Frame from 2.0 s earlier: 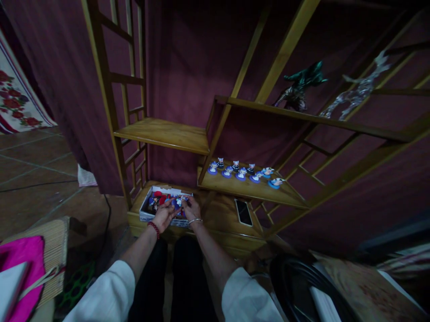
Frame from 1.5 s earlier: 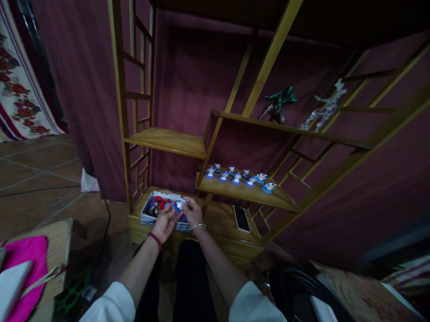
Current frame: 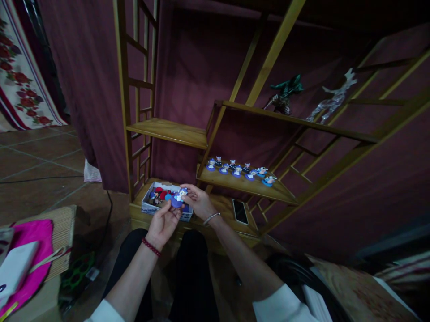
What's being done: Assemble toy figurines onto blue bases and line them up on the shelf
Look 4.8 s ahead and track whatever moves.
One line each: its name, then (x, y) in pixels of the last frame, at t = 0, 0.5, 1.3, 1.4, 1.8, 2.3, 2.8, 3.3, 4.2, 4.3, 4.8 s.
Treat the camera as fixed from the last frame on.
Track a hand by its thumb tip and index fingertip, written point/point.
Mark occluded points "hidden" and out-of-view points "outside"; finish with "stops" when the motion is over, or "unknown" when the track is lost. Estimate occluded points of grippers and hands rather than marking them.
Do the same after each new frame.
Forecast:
right hand: (182, 198)/(180, 188) (184, 197)/(181, 188) (181, 197)/(177, 189) (181, 198)/(177, 190) (181, 200)/(177, 191) (181, 201)/(176, 192) (181, 201)/(176, 193) (180, 202)/(175, 193) (180, 204)/(178, 195) (180, 204)/(178, 195) (180, 204)/(180, 199)

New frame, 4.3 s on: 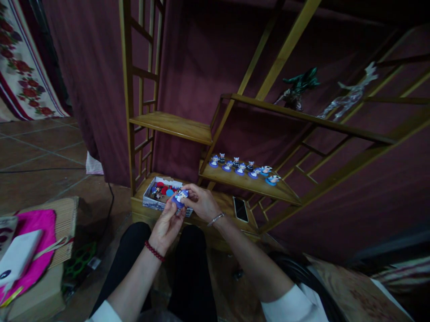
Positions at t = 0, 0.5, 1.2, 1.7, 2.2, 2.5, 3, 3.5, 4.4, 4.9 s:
left hand: (175, 203)/(175, 196) (178, 204)/(175, 194) (181, 206)/(177, 197) (182, 207)/(178, 197) (181, 207)/(179, 201) stops
right hand: (182, 199)/(180, 191) (183, 200)/(183, 194) (183, 199)/(186, 196) (184, 199)/(187, 197) (184, 201)/(185, 197) (183, 202)/(183, 196) (183, 204)/(181, 197) (184, 204)/(179, 196) stops

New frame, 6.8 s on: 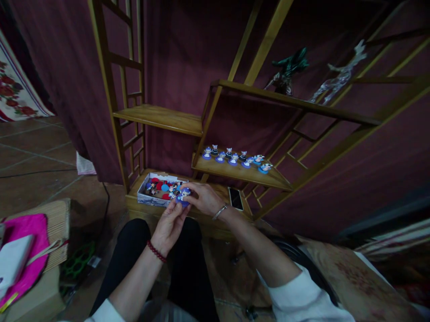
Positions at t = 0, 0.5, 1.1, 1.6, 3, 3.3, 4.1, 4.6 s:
white and purple figurine on blue base: (183, 197) (191, 193) (196, 192) (205, 191) (218, 175) (217, 173) (215, 164) (214, 162)
left hand: (180, 204)/(179, 199) (188, 201)/(186, 196) (194, 199)/(193, 193) (202, 198)/(200, 192) (217, 181)/(215, 177) (216, 177)/(211, 174) (210, 174)/(209, 167) (208, 174)/(211, 167)
right hand: (184, 198)/(179, 190) (193, 197)/(187, 183) (200, 196)/(194, 183) (207, 194)/(202, 182) (216, 185)/(217, 170) (213, 181)/(216, 167) (212, 172)/(215, 159) (210, 168)/(213, 157)

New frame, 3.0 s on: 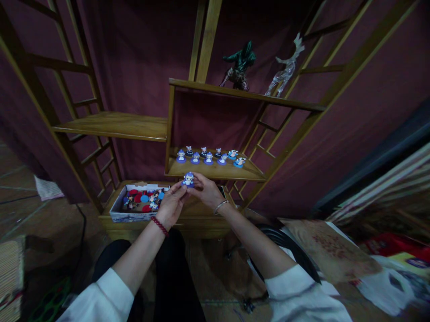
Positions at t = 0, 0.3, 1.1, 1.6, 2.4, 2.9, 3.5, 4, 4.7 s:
white and purple figurine on blue base: (189, 180) (187, 177) (185, 168) (185, 165) (181, 163) stops
left hand: (187, 187)/(185, 182) (186, 182)/(182, 179) (180, 180)/(180, 171) (180, 180)/(182, 171) (179, 181)/(180, 170) (178, 182)/(179, 171) stops
right hand: (187, 190)/(188, 174) (185, 186)/(187, 170) (183, 176)/(185, 162) (182, 172)/(184, 160) (180, 171)/(182, 157) (179, 171)/(182, 158) (179, 172)/(181, 160) (182, 172)/(181, 160) (184, 171)/(181, 160)

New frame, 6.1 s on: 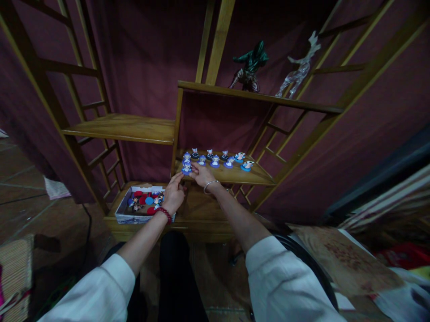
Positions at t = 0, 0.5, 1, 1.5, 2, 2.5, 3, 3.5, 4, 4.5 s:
right hand: (189, 174)/(188, 164) (189, 174)/(187, 163) (189, 175)/(188, 163) (187, 171)/(186, 160) (187, 169)/(184, 161) (187, 170)/(184, 162) (187, 170)/(184, 160) (194, 171)/(193, 163) stops

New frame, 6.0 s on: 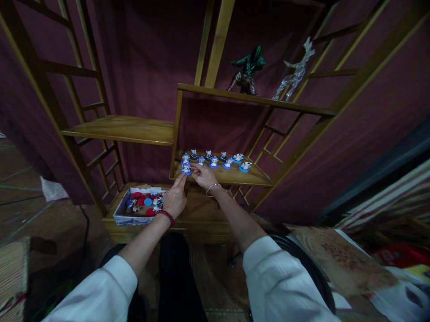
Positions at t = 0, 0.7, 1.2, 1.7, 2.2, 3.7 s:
left hand: (181, 192)/(188, 175) (180, 193)/(188, 174) (180, 193)/(188, 175) (181, 192)/(188, 175) (181, 193)/(188, 175) (179, 206)/(187, 194)
right hand: (193, 174)/(189, 165) (187, 173)/(188, 164) (186, 171)/(187, 166) (186, 171)/(187, 169) (189, 172)/(189, 165) (189, 191)/(185, 189)

